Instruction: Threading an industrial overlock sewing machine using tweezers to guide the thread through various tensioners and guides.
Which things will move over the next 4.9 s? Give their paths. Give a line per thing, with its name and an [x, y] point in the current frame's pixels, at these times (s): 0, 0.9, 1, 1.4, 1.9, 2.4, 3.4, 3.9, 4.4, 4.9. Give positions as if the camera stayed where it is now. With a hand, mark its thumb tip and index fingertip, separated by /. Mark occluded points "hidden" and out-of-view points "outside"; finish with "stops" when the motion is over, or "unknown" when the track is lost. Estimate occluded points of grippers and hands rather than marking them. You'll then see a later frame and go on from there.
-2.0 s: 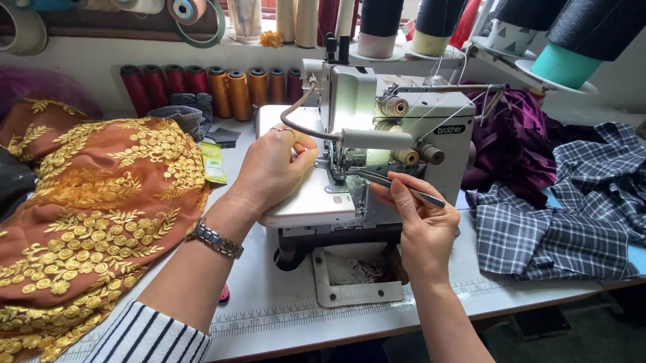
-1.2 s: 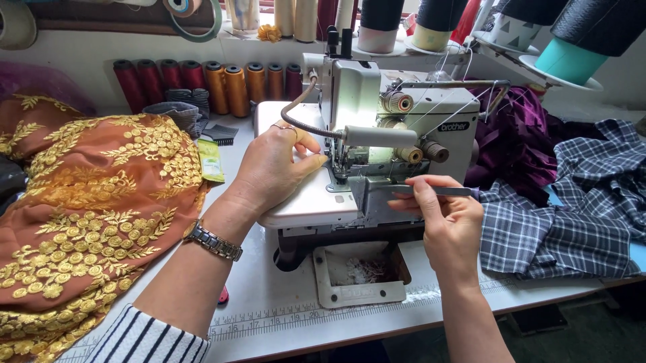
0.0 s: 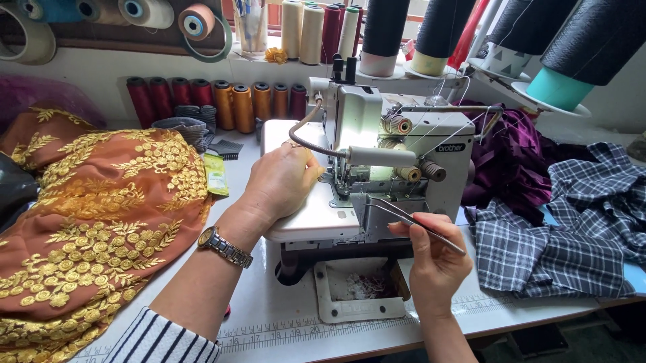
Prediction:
metal tweezers: [418, 224] [407, 230] [408, 229] [407, 231] [406, 231] [406, 233] [413, 238] stops
white thread chain: [327, 172] [325, 171] [325, 171] [321, 169] [312, 168] [308, 171] [329, 173] [326, 170] [319, 168] [312, 165]
left hand: [320, 166]/[311, 182] [320, 164]/[308, 174] [319, 164]/[307, 173] [311, 160]/[300, 167] [295, 159]/[285, 156] [273, 163]/[264, 143] [328, 168]/[310, 186] [318, 164]/[307, 172] [304, 161]/[290, 161] [292, 157]/[277, 149]
right hand: [416, 227]/[416, 219] [401, 234]/[402, 224] [402, 234]/[404, 224] [401, 235]/[403, 226] [401, 236]/[403, 227] [401, 235]/[404, 230] [408, 234]/[403, 230] stops

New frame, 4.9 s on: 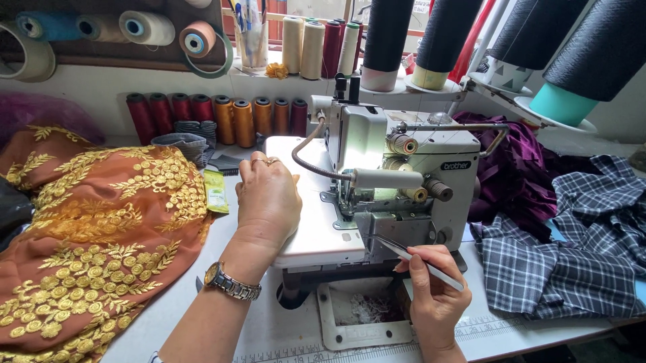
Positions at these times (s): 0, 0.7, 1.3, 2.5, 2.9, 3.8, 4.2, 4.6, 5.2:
metal tweezers: [421, 262] [419, 262] [418, 263] [417, 254] [431, 236] [429, 243] [400, 232] [460, 191] [397, 155]
hinged white sewing machine cover: [363, 137] [363, 137] [363, 137] [363, 137] [363, 137] [379, 150] [352, 133] [336, 141] [331, 144]
white thread chain: [313, 185] [334, 196] [330, 192] [323, 188] [286, 191] stops
left hand: [292, 176]/[276, 167] [334, 194]/[318, 204] [325, 187]/[311, 200] [311, 181]/[300, 182] [273, 156]/[271, 150] [395, 122]/[364, 113] [365, 122]/[338, 118] [347, 120]/[328, 117] [331, 126]/[319, 116]
right hand: [414, 258]/[409, 254] [414, 258]/[408, 254] [414, 259]/[409, 254] [420, 257]/[414, 240] [426, 244]/[433, 238] [415, 235]/[412, 223] [390, 229]/[396, 206] [450, 187]/[447, 169] [381, 158]/[369, 141]

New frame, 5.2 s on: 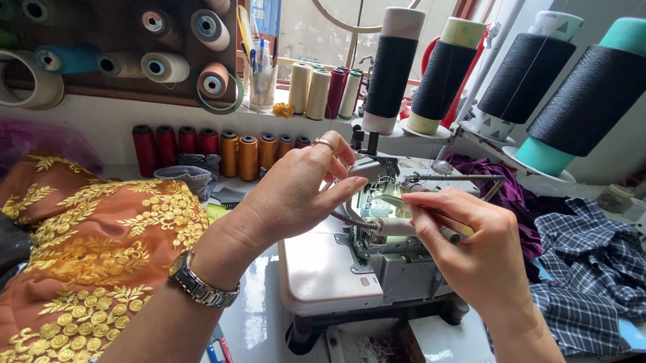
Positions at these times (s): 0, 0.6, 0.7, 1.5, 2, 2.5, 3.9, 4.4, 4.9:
metal tweezers: [429, 212] [425, 203] [425, 201] [438, 205] [433, 203] [438, 204] [443, 178] [468, 209] [505, 98]
left hand: [366, 182]/[351, 169] [336, 254]/[335, 255] [342, 253]/[345, 245] [378, 265]/[364, 218] [376, 234]/[363, 245] [367, 228]/[363, 227] [371, 233]/[365, 249] [371, 233]/[366, 246] [379, 238]/[372, 250]
right hand: [413, 214]/[402, 197] [414, 208]/[400, 193] [418, 204]/[405, 192] [435, 204]/[419, 198] [432, 202]/[415, 195] [431, 205]/[416, 198] [453, 177]/[450, 175] [452, 217]/[443, 213] [487, 119]/[485, 88]

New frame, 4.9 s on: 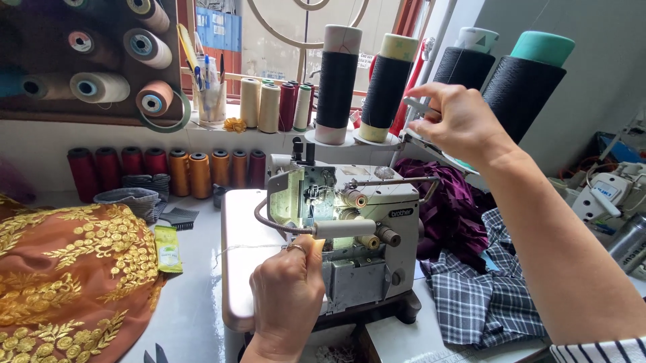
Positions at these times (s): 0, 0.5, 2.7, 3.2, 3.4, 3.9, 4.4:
metal tweezers: [421, 106] [409, 215] [370, 328] [390, 337] [392, 340] [397, 352] [402, 353]
hinged white sewing machine cover: [283, 196] [283, 196] [283, 196] [286, 199] [319, 196] stops
left hand: [318, 244]/[313, 256] [321, 252]/[318, 267] outside [280, 180]/[276, 182] [318, 187]/[318, 181] [331, 178]/[343, 174] [362, 318]/[339, 330]
right hand: [408, 126]/[404, 98] [377, 220]/[365, 185] [324, 326]/[308, 327] [345, 332]/[336, 345] [350, 339]/[340, 346] [353, 350]/[346, 357] [368, 354]/[361, 354]

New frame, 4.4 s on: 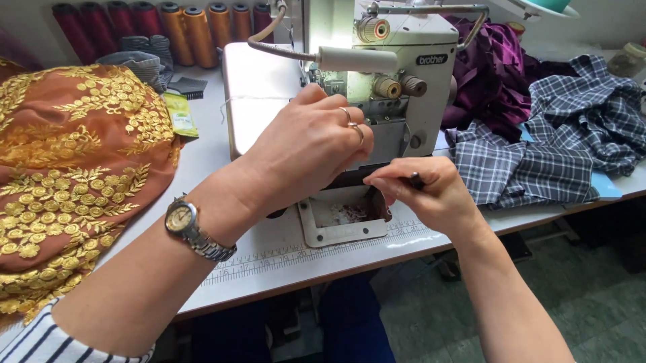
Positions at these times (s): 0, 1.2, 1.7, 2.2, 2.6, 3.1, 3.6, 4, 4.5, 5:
metal tweezers: [412, 183] [444, 198] stops
red and blue thread snips: [186, 211] [186, 211] [186, 211] [309, 216] [413, 220] [393, 179] [389, 180] [252, 261] [239, 246] [221, 225]
left hand: [372, 148]/[347, 160] [366, 160]/[344, 171] [338, 151]/[337, 172] [339, 153]/[338, 175] [353, 155]/[342, 174] [354, 160]/[342, 176] [352, 159]/[341, 174] [354, 155]/[341, 174] [360, 162]/[347, 164] [340, 169]/[344, 170]
right hand: [376, 184]/[369, 184] [445, 215]/[432, 198] [232, 264]/[231, 251] [261, 255]/[245, 246] [407, 222]/[381, 198] [377, 186]/[378, 176] [370, 183]/[375, 185] [254, 270]/[263, 248] [373, 193]/[367, 195] [332, 173]/[321, 139]

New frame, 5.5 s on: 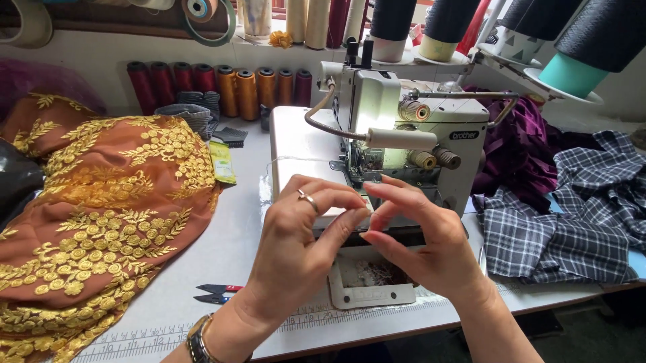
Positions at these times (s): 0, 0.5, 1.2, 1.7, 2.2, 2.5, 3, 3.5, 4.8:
thin dark thread: [367, 205] [358, 208] [365, 187] [365, 191] [360, 193] [359, 194] [355, 190] [366, 208] [360, 178]
left hand: [363, 212]/[364, 208] [355, 207]/[353, 211] [359, 181]/[354, 185] [366, 223]/[376, 215] [354, 209]/[352, 180] [359, 194]/[351, 193] [343, 182]/[340, 187] [364, 203]/[351, 207] [356, 179]/[347, 191]
right hand: [366, 235]/[370, 188] [362, 219]/[362, 205] [368, 193]/[370, 194] [370, 195]/[372, 196] [364, 197]/[368, 198] [364, 198]/[368, 199] [364, 198]/[366, 200] [370, 214]/[372, 214] [500, 277]/[489, 273]

